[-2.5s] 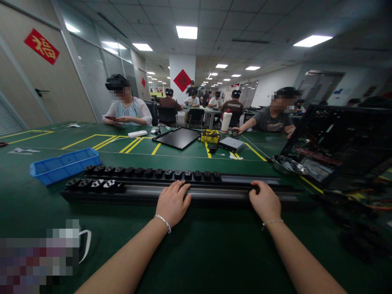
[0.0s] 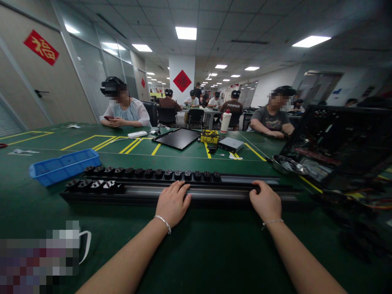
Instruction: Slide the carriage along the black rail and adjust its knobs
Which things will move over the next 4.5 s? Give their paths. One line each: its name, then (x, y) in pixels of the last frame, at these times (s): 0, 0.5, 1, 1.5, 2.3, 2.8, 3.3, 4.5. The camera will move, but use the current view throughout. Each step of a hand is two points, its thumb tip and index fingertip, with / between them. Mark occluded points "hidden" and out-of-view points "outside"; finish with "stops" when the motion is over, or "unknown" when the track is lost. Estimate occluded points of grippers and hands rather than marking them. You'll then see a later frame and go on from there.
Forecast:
small black carriage with knob: (258, 189) (258, 190) (263, 192) stops
right hand: (256, 190)/(253, 184) (255, 190)/(254, 184) (255, 190)/(260, 189) stops

